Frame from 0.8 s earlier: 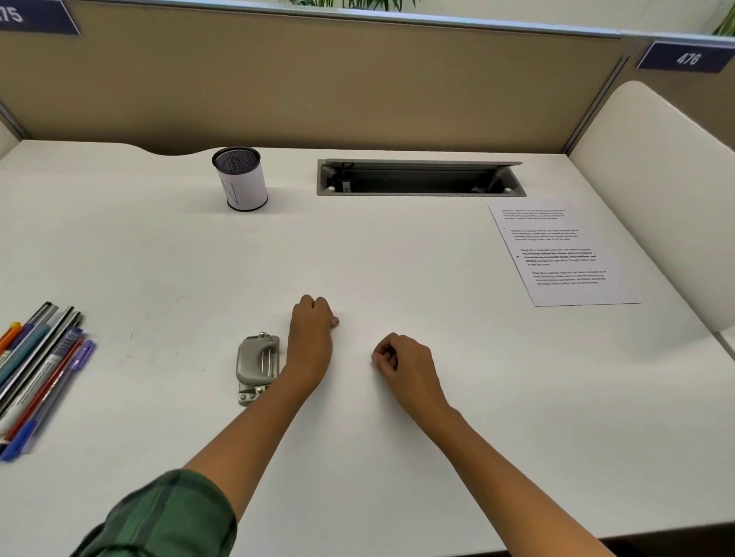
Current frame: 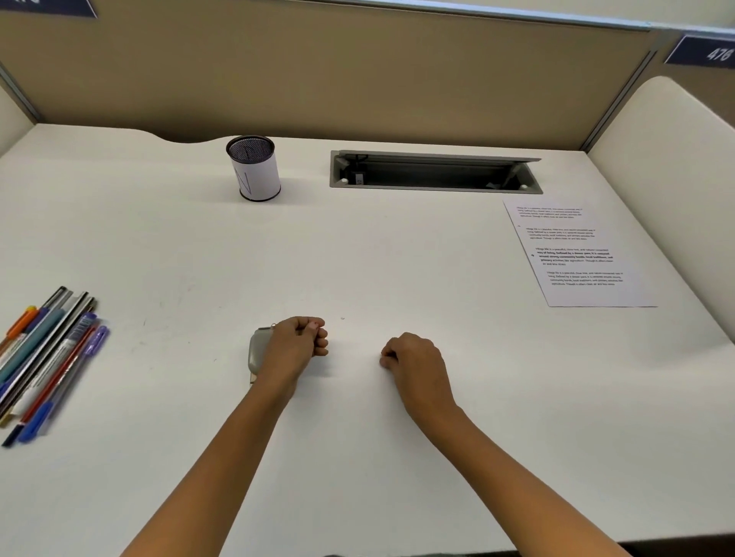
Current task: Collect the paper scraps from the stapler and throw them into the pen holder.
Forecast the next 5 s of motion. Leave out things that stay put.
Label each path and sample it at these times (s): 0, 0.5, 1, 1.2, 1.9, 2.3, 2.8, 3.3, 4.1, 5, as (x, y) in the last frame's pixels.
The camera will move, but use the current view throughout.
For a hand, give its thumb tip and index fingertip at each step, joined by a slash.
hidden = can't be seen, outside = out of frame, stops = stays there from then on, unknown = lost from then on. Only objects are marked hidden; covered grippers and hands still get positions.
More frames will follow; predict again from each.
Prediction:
left hand: (309, 324)/(323, 326) (317, 340)/(331, 342) (380, 359)/(374, 356) (385, 357)/(383, 356) (373, 358)/(380, 364) (333, 339)/(337, 349) (324, 354)/(328, 368) (318, 357)/(329, 365) (318, 366)/(341, 367) (323, 367)/(344, 375)
right hand: (394, 356)/(387, 357) (400, 360)/(398, 364) (412, 362)/(420, 360) (414, 360)/(419, 360) (422, 357)/(422, 359) (394, 344)/(388, 342) (347, 316)/(348, 315) (349, 327)/(350, 325) (389, 344)/(387, 344) (397, 363)/(399, 363)

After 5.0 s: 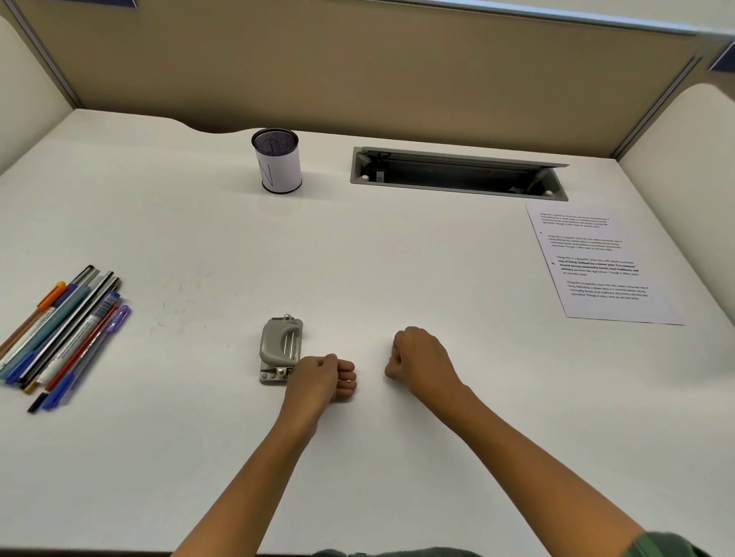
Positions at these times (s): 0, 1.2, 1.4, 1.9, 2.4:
tiny paper scraps: hidden hidden (351, 359) (278, 206) hidden
left hand: (332, 361)/(353, 370) (362, 375)/(375, 374) (348, 364)/(358, 356) (268, 200)/(272, 194) (269, 124)/(272, 125)
right hand: (407, 363)/(409, 362) (393, 355)/(382, 351) (405, 351)/(397, 350) (388, 289)/(385, 285) (385, 271)/(385, 272)

